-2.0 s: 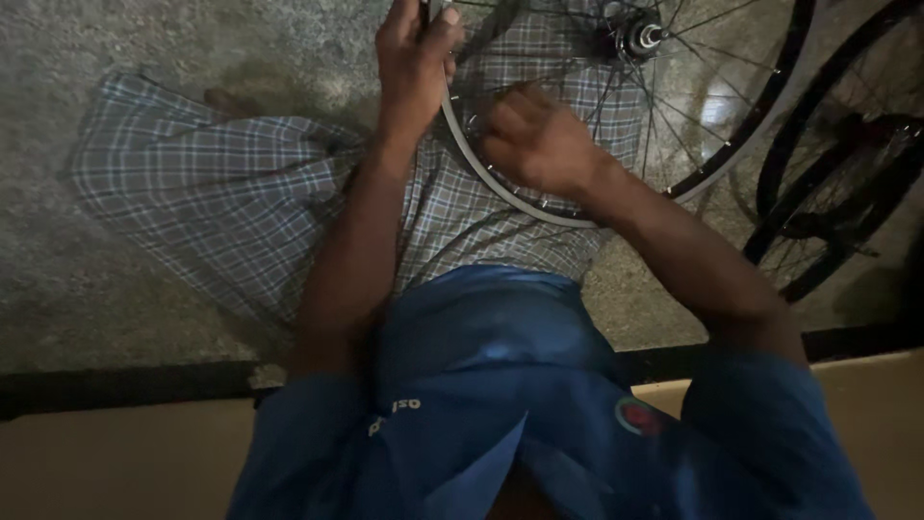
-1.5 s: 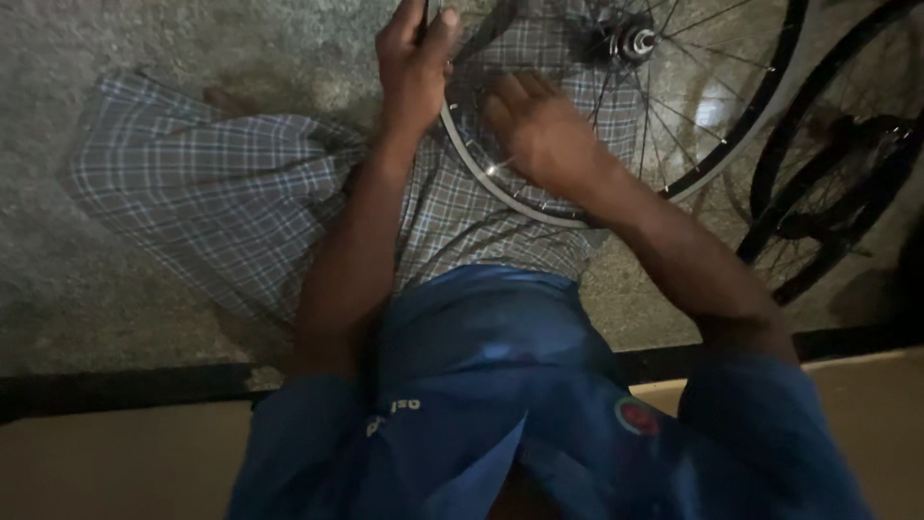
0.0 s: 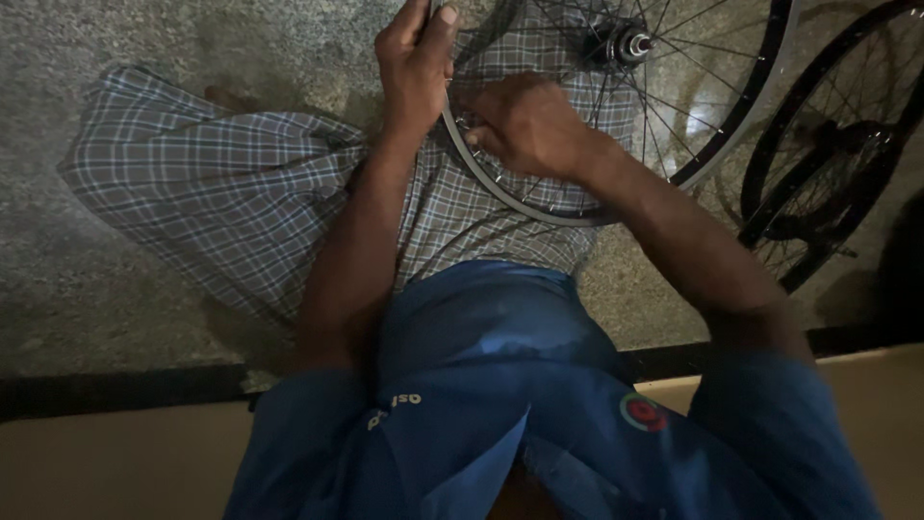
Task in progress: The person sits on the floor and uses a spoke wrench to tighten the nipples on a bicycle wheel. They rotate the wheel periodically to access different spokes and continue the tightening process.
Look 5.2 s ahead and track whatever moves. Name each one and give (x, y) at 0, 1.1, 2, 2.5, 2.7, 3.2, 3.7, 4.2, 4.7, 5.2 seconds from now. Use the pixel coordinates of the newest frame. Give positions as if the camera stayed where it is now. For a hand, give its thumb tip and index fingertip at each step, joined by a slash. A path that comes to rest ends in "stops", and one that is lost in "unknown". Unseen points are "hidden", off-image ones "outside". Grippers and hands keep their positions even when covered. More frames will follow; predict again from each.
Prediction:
metal ring spoke wrench: (468, 126) (510, 86) (465, 126) (469, 125) (471, 125) (475, 125) (468, 126) (471, 119) (474, 88) (468, 102)
left hand: (445, 16)/outside (451, 23)/(458, 17) (442, 14)/outside (449, 23)/outside (447, 19)/outside (451, 23)/outside (449, 20)/outside (450, 25)/outside (448, 26)/outside (443, 12)/(445, 15)
right hand: (473, 139)/(462, 97) (520, 124)/(522, 109) (465, 125)/(464, 110) (485, 155)/(485, 147) (492, 149)/(489, 142) (477, 130)/(478, 120) (478, 139)/(470, 122) (472, 128)/(478, 124) (486, 105)/(481, 97) (476, 124)/(466, 106)

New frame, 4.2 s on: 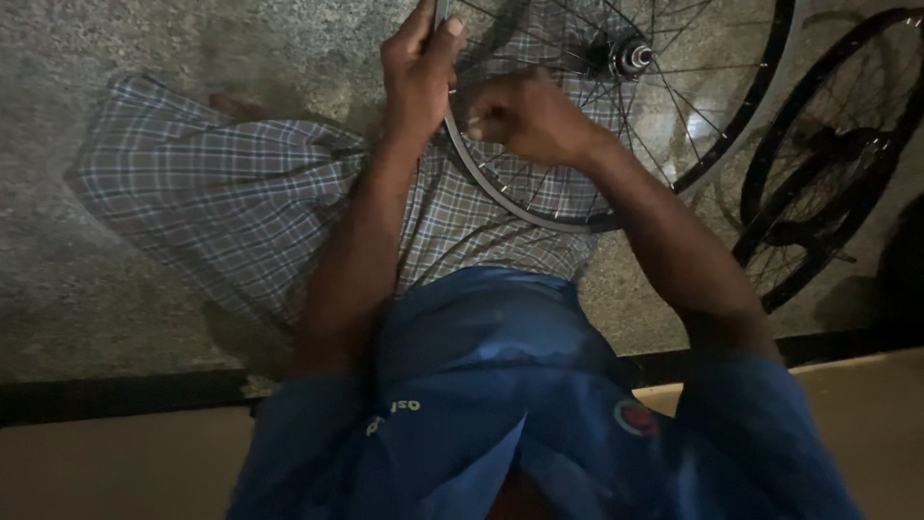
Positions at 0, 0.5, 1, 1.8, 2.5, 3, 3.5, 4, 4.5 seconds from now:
metal ring spoke wrench: (474, 123) (477, 92) (471, 105) hidden hidden (476, 128) (475, 123) (465, 121) (468, 120)
left hand: (454, 29)/outside (451, 30)/outside (447, 17)/(449, 19) (452, 34)/outside (463, 33)/outside (456, 30)/(460, 18) (456, 33)/outside (453, 26)/(456, 8) (452, 17)/outside
right hand: (475, 131)/(480, 128) (489, 108)/(484, 101) (479, 127)/(469, 109) (464, 111)/(470, 109) (498, 127)/(474, 110) (494, 149)/(480, 132) (485, 129)/(480, 122) (476, 125)/(473, 115) (469, 121)/(463, 92)

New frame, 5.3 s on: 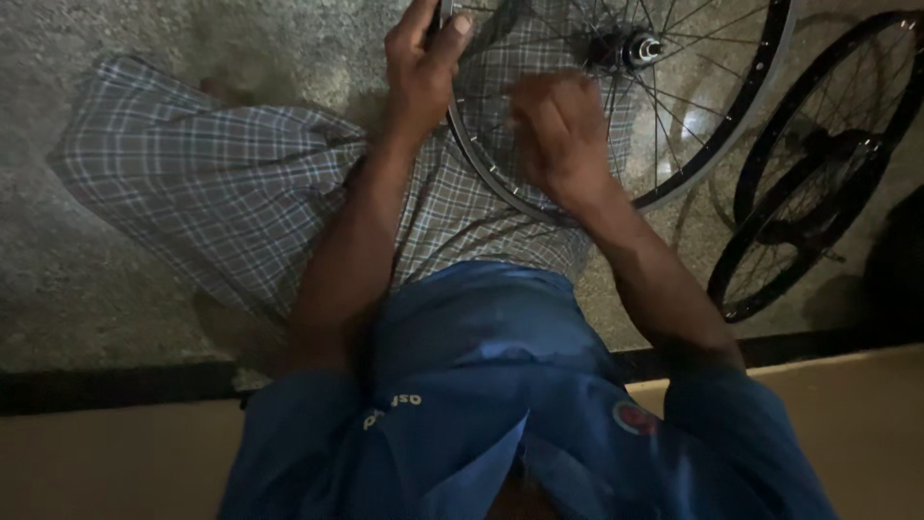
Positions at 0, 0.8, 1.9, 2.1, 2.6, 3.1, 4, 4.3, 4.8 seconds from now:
metal ring spoke wrench: hidden (468, 126) (469, 106) (467, 117) (468, 111) (481, 122) (484, 116) (484, 120) (485, 108)
left hand: (461, 27)/outside (455, 23)/outside (446, 9)/outside (447, 6)/(458, 0) (451, 11)/outside (459, 14)/outside (468, 16)/outside (465, 21)/outside (452, 32)/outside
right hand: (523, 118)/(517, 107) (471, 122)/(465, 107) (483, 124)/(476, 112) (481, 122)/(467, 98) (471, 107)/(478, 110) (487, 141)/(483, 123) (498, 147)/(491, 126) (491, 142)/(489, 123) (484, 115)/(493, 103)

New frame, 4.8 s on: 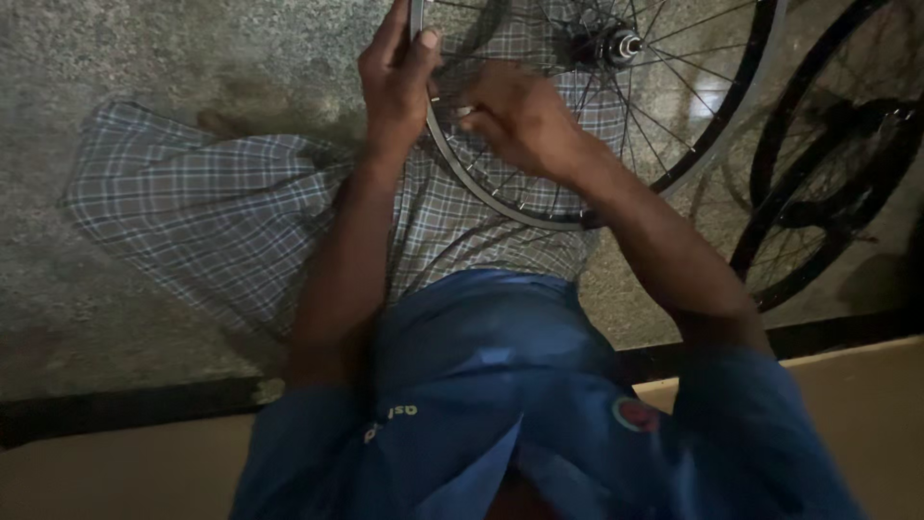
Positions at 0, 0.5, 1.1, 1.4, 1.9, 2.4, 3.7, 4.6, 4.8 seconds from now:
metal ring spoke wrench: (461, 116) (454, 113) (451, 124) (452, 126) (454, 128) (463, 131) hidden (401, 58) (430, 80)
left hand: (425, 43)/outside (409, 21)/outside (428, 22)/outside (426, 19)/outside (424, 10)/outside (423, 18)/outside (425, 94)/(438, 92) (397, 60)/(389, 42) (424, 83)/(414, 60)
right hand: (459, 122)/(468, 110) (464, 136)/(469, 128) (458, 127)/(458, 117) (446, 106)/(459, 101) (470, 141)/(449, 103) (467, 153)/(465, 137) (476, 131)/(475, 124) (491, 123)/(498, 104) (492, 116)/(494, 100)

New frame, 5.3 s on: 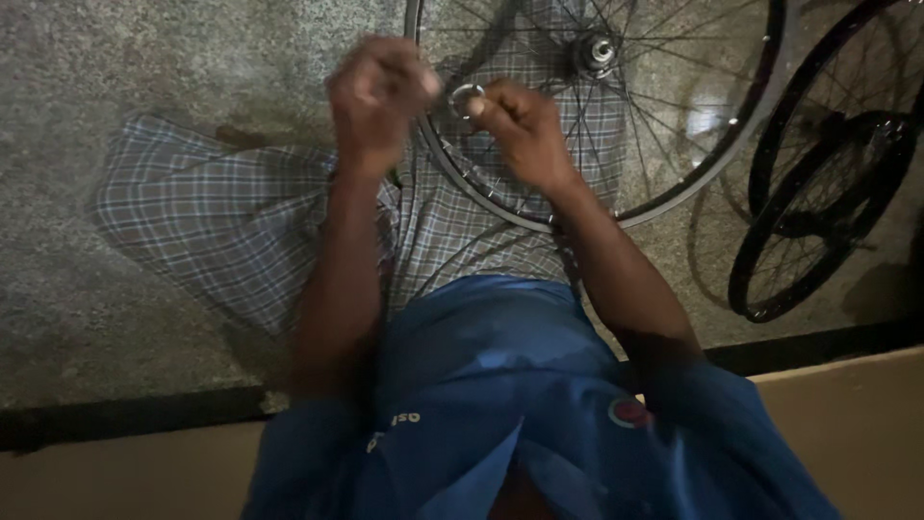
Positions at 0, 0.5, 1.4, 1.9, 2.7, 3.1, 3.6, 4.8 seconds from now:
bicycle wheel with silver-edged rim: (593, 53) (593, 55) (584, 59) (576, 57) (579, 62) (582, 56) (584, 69) (587, 58)
metal ring spoke wrench: (466, 101) (488, 89) (503, 104) (471, 124) (448, 126) (452, 125) (449, 137) (453, 121)
left hand: (432, 79)/(417, 58) (418, 38)/(422, 41) (428, 41)/(424, 12) (432, 45)/(429, 34) (429, 53)/(423, 22) (428, 57)/(412, 15) (426, 46)/(426, 17) (425, 58)/(421, 25)
right hand: (477, 103)/(478, 118) (500, 92)/(487, 100) (495, 104)/(499, 100) (489, 130)/(472, 114) (464, 148)/(452, 125) (453, 112)/(445, 106) (462, 166)/(449, 136) (454, 128)/(475, 113)

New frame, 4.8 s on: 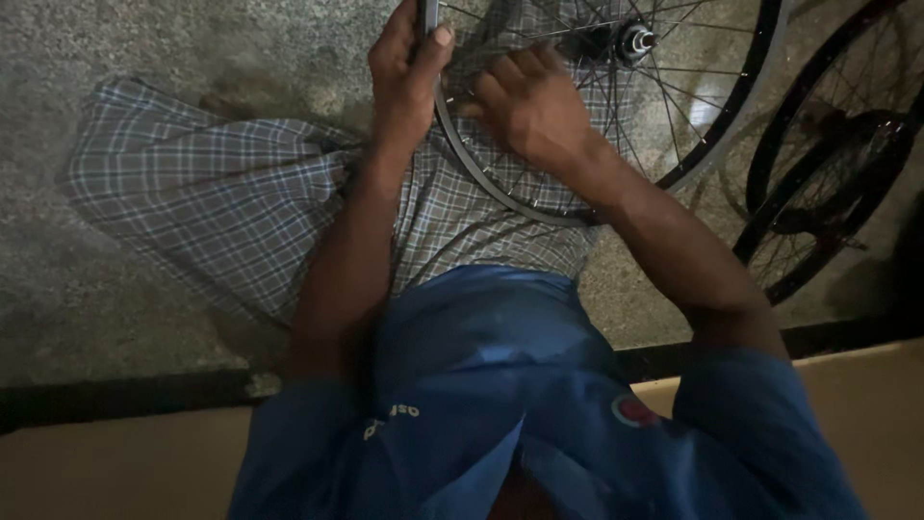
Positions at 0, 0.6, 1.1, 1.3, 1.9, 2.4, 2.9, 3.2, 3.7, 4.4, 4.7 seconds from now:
bicycle wheel with silver-edged rim: (614, 42) (612, 53) (616, 52) (620, 56) (624, 56) (633, 58) (619, 59) stops
metal ring spoke wrench: (468, 101) (467, 117) (465, 122) (466, 125) (468, 125) (472, 126) (463, 129) (465, 133) (459, 123) (462, 126) (470, 127)
left hand: (443, 31)/outside (438, 16)/(443, 17) (438, 25)/(440, 26) (444, 30)/(443, 39) (441, 41)/(445, 31) (448, 36)/(449, 40) (444, 37)/(446, 7) (449, 28)/(452, 16) (447, 24)/(450, 18) (440, 36)/(440, 8) (445, 41)/(449, 33)
right hand: (467, 109)/(491, 94) (472, 121)/(474, 113) (463, 120)/(464, 112) (463, 112)/(468, 120) (486, 125)/(461, 103) (493, 153)/(471, 110) (475, 141)/(452, 103) (480, 134)/(478, 126) (461, 153)/(462, 108) (456, 126)/(451, 116) (466, 117)/(467, 115)

